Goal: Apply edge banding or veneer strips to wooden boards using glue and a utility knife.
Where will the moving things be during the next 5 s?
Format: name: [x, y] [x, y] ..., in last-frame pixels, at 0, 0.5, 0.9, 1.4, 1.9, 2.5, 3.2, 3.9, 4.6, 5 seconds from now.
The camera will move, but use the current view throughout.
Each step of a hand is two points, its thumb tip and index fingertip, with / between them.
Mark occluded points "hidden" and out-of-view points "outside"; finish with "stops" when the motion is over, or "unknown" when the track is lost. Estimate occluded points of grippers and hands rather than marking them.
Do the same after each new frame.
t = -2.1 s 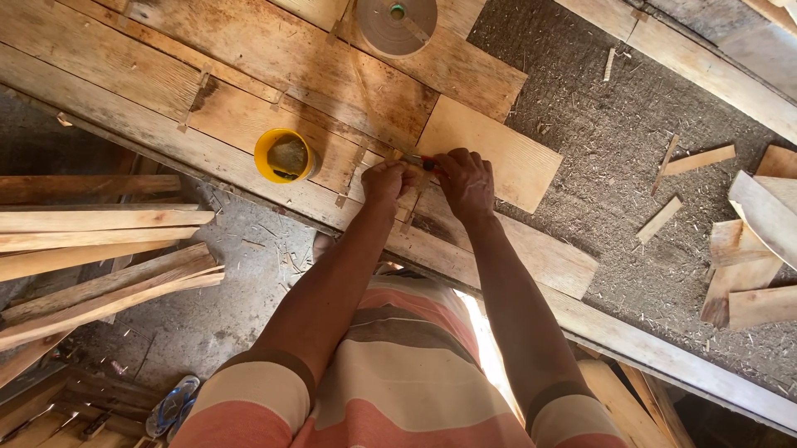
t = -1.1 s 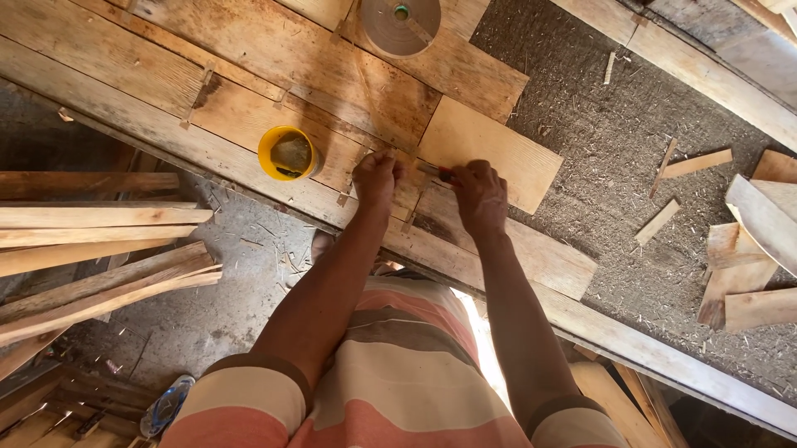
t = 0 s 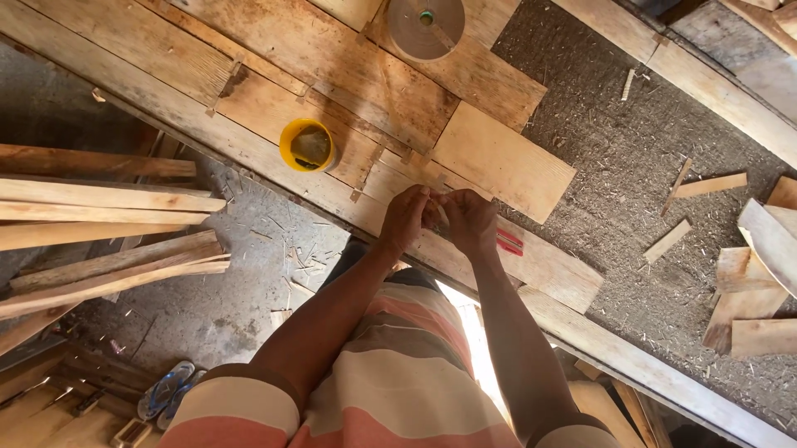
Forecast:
short piece of brown tape: [438, 205] [460, 119] [447, 101] [447, 101] [446, 102] [447, 113] [447, 113] [449, 109] stops
left hand: [424, 188]/[438, 197] [417, 191]/[417, 179] [411, 198]/[416, 165] [411, 198]/[417, 164] [410, 200]/[416, 163] [414, 167]/[425, 149] [415, 166]/[429, 152] [426, 171]/[443, 143] stops
right hand: [444, 197]/[445, 201] [470, 113]/[472, 118] [454, 96]/[455, 101] [451, 97]/[452, 102] [444, 103]/[463, 91] [527, 216]/[562, 210] [519, 217]/[544, 209] [457, 101]/[457, 100] [457, 105]/[459, 108] [463, 99]/[462, 102]

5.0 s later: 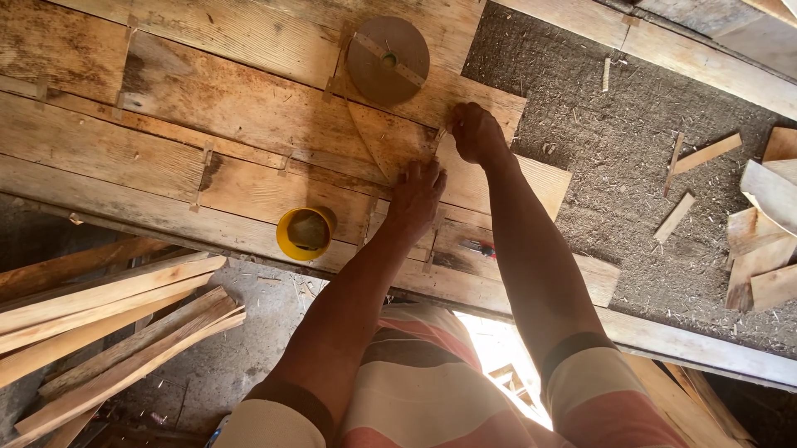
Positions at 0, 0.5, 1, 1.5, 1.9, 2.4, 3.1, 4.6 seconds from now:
left hand: [431, 201]/[443, 167] [432, 202]/[443, 166] [429, 203]/[441, 167] [425, 208]/[439, 167] [425, 198]/[438, 166] [428, 205]/[439, 167] [419, 200]/[441, 165] [408, 195]/[430, 159]
right hand: [452, 124]/[451, 126] [451, 133]/[448, 127] [440, 132]/[461, 114] [439, 108]/[466, 116] [436, 140]/[453, 113] [444, 110]/[461, 109] [456, 165]/[460, 144] [430, 184]/[445, 169]

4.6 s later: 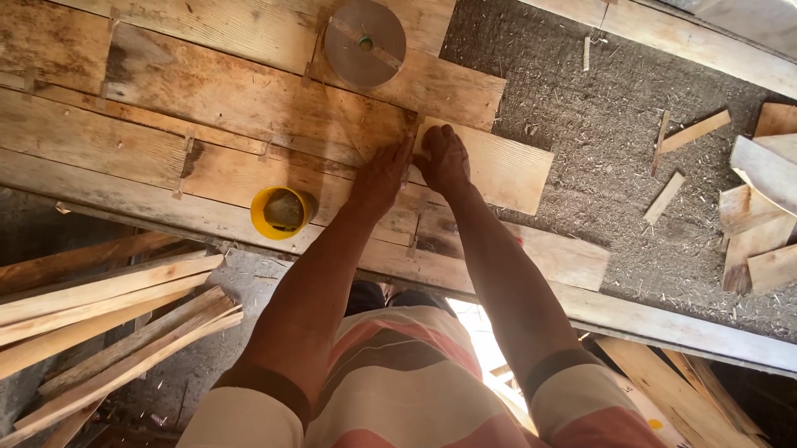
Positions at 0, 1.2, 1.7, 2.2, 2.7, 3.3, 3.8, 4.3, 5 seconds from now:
left hand: [390, 172]/[409, 133] [392, 179]/[409, 131] [426, 206]/[415, 141] [425, 208]/[416, 140] [408, 179]/[417, 138] [431, 282]/[422, 240] [375, 300]/[350, 266] [359, 311]/[341, 275] [289, 389]/[283, 375]
right hand: [412, 160]/[426, 144] [405, 198]/[423, 140] [425, 203]/[440, 157] [435, 177]/[445, 158] [424, 226]/[444, 163] [502, 226]/[501, 211] [502, 312]/[537, 291] [468, 336]/[499, 313] [436, 396]/[431, 389]

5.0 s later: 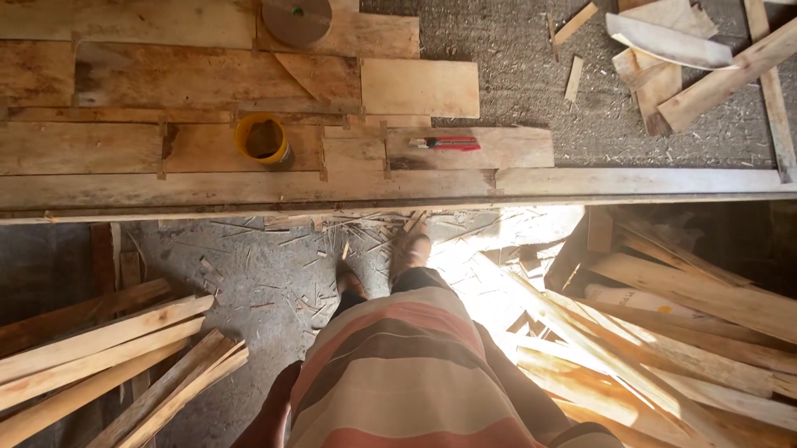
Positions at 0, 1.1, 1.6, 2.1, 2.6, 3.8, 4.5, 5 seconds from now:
small thin veneer sliver: outside outside outside [452, 9] hidden hidden hidden hidden
whitish veneer with curved edge: [667, 44] [667, 44] [667, 44] [667, 44] [667, 44] [667, 44] [667, 44] [688, 37]
left hand: [311, 356]/[302, 348] [439, 181]/[437, 189] [507, 49]/[501, 36] [480, 3]/outside [481, 8]/[477, 9] [582, 140]/[578, 138] [555, 154]/[547, 156] [532, 165]/[523, 165]
right hand: [452, 316]/[446, 316] [575, 172]/[573, 170] [620, 141]/[641, 148] [613, 135]/[634, 141] [607, 139]/[629, 145] [602, 133]/[592, 124] [728, 107]/[734, 111] [668, 48]/[667, 22]

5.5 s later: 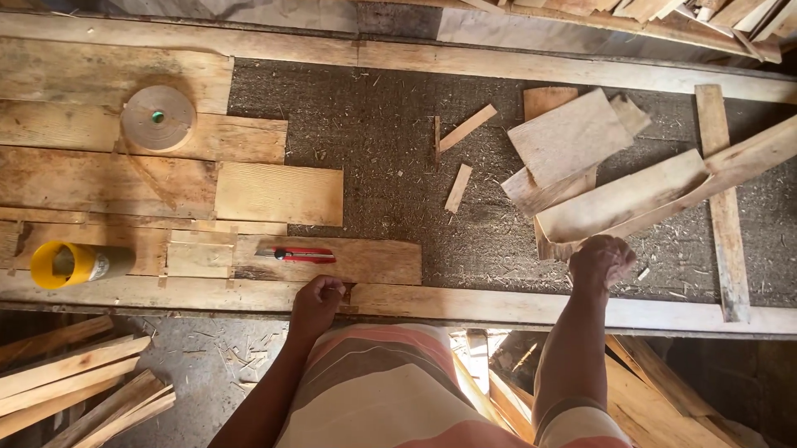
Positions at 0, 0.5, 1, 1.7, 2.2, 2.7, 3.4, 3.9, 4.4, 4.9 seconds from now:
whitish veneer with curved edge: [623, 199] [596, 205] stops
wide tan rectangular veneer: [569, 137] [575, 135] [580, 125] [640, 132] [362, 154] [326, 135] [310, 98] [347, 101] [351, 104] [356, 103]
left hand: [342, 290]/[340, 286] [335, 288]/[335, 284] [326, 286]/[325, 281] [318, 258]/[318, 258] [290, 179]/[286, 169] [266, 162]/[263, 152] [262, 120]/[259, 111] [299, 116]/[297, 108] [297, 118]/[295, 117] [305, 116]/[305, 116]
right hand: [587, 253]/[581, 250] [538, 183]/[564, 163] [557, 183]/[570, 175] [648, 193]/[641, 197] [425, 202]/[420, 193] [392, 200]/[400, 189] [408, 276]/[416, 262] [404, 268]/[411, 259] stops

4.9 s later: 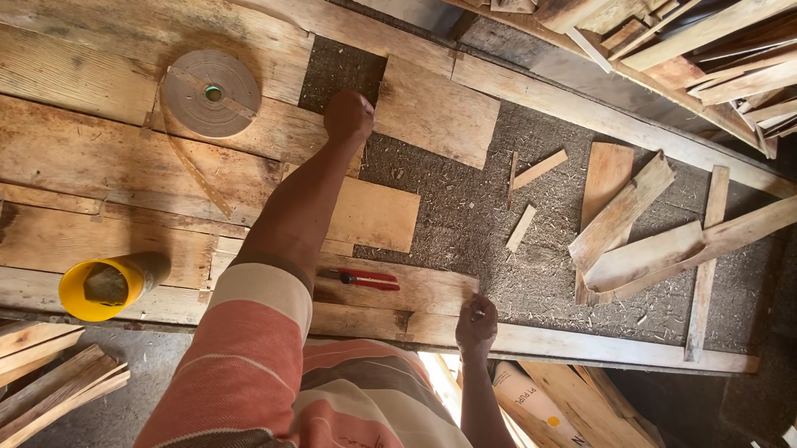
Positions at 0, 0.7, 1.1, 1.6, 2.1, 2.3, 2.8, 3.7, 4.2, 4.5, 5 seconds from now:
stained narrow veneer piece: [623, 209] [623, 209] [623, 209] [623, 209] [623, 209] [623, 209] [623, 209] [623, 209] [662, 227] [674, 230] [685, 234]
left hand: [371, 115]/[371, 115] [391, 136]/[379, 103] [400, 148]/[387, 106] [400, 142]/[385, 104] [418, 191]/[404, 142] [425, 242]/[417, 197] [409, 306]/[407, 276] [425, 337]/[418, 307] stops
right hand: [468, 302]/[473, 297] [466, 305]/[473, 298] [464, 304]/[472, 298] [465, 304]/[472, 297] [465, 301]/[474, 296] [466, 304]/[473, 298] [511, 286]/[517, 278] [583, 266]/[568, 259] [636, 294]/[629, 285] [665, 319]/[652, 310] [594, 289]/[584, 281]

